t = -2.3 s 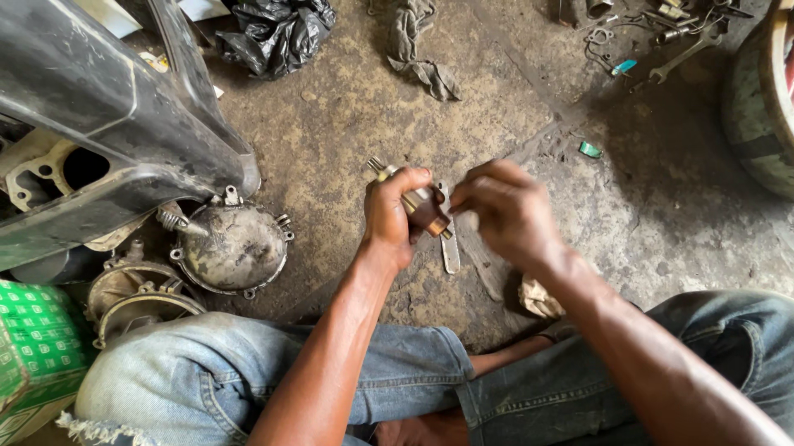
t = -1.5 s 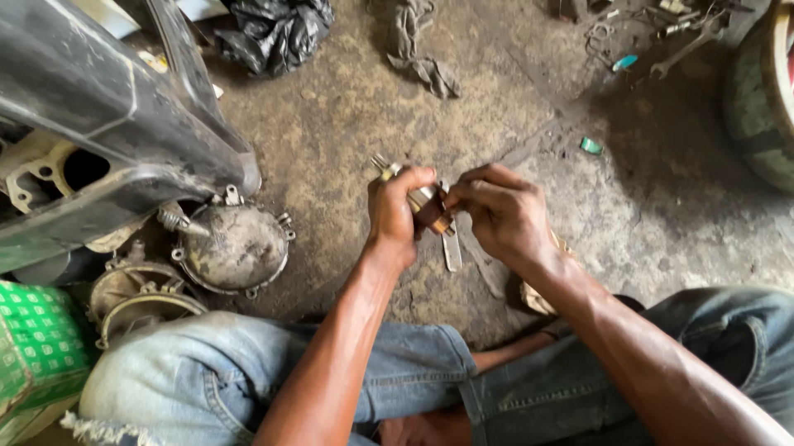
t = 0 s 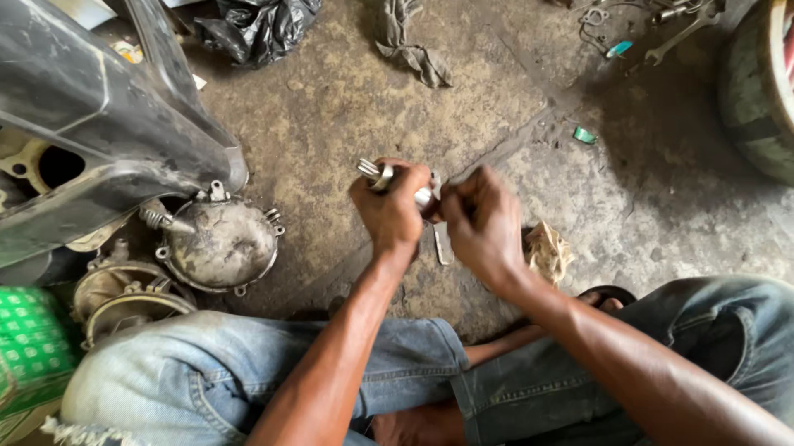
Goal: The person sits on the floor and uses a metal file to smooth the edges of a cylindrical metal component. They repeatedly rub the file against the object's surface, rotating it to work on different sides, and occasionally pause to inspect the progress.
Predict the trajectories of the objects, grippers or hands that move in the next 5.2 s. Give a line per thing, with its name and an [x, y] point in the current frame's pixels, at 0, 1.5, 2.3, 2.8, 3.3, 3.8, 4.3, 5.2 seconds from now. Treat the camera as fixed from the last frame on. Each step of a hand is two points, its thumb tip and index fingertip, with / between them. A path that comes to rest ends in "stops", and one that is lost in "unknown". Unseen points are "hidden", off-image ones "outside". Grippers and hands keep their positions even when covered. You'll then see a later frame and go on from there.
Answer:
small dark piece of sandpaper: hidden hidden hidden hidden hidden [461, 167] [418, 210] [430, 204]
left hand: [418, 171]/[421, 178] [426, 177]/[424, 180] [416, 175]/[416, 182] [429, 177]/[426, 188] [428, 173]/[429, 180] [405, 153]/[414, 158] [393, 152]/[397, 157] [412, 174]/[409, 172]
right hand: [459, 199]/[457, 201] [451, 191]/[452, 192] [448, 196]/[450, 194] [454, 192]/[457, 193] [452, 189]/[456, 190] [471, 167]/[466, 159] [428, 207]/[420, 207] [465, 193]/[435, 200]

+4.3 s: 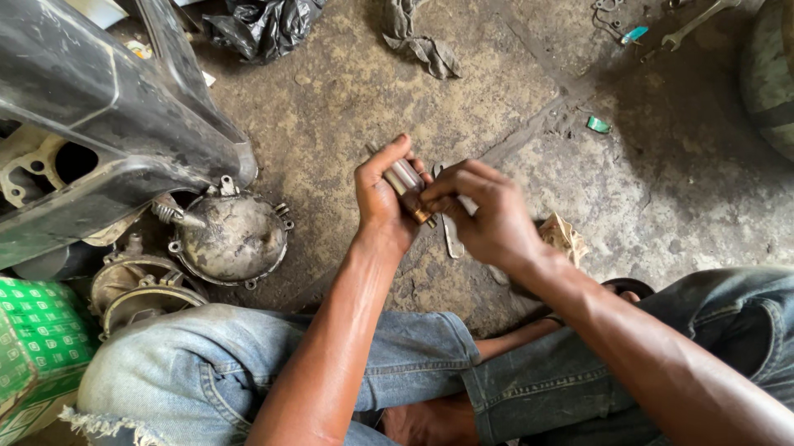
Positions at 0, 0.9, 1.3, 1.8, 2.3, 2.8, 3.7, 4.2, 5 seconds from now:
cylindrical metal motor armature: [403, 182] [414, 188] [412, 184] [414, 186] [413, 187] [420, 185] [418, 186] [405, 182] [419, 195]
small dark piece of sandpaper: [426, 201] [439, 195] [438, 196] [438, 198] [462, 171] hidden hidden [464, 163] [455, 170]
left hand: [400, 142]/[405, 147] [420, 165]/[417, 162] [419, 165]/[418, 164] [417, 165]/[417, 164] [411, 157]/[408, 156] [433, 169]/[424, 161] [424, 169]/[419, 160] [402, 150]/[407, 145] [441, 177]/[442, 157]
right hand: [436, 198]/[427, 198] [474, 183]/[443, 191] [476, 196]/[440, 209] [465, 186]/[443, 192] [476, 162]/[466, 157] [462, 199]/[464, 195] [462, 191]/[465, 191] [468, 170]/[461, 150] [473, 169]/[462, 159]

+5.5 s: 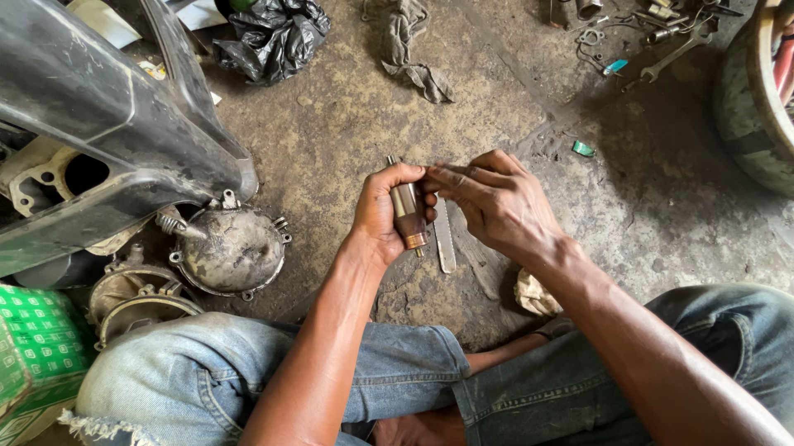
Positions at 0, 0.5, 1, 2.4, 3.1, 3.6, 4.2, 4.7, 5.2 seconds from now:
cylindrical metal motor armature: [406, 206] [381, 194] [388, 196] [386, 192] [387, 191] [393, 192] stops
small dark piece of sandpaper: [433, 177] [410, 208] [414, 225] [416, 206] [415, 209] [424, 213] hidden hidden hidden
left hand: [416, 173]/[429, 174] [376, 162]/[376, 162] [387, 165]/[386, 171] [378, 152]/[381, 160] [381, 155]/[383, 158] [385, 156]/[391, 157] [383, 151]/[389, 153] [386, 152]/[395, 160] [388, 153]/[395, 156]
right hand: [451, 192]/[429, 172] [447, 220]/[412, 200] [448, 261]/[422, 208] [429, 216]/[419, 202] [457, 208]/[417, 210] [461, 200]/[431, 203] [457, 214]/[420, 215] [444, 221]/[420, 229] [448, 214]/[419, 225]

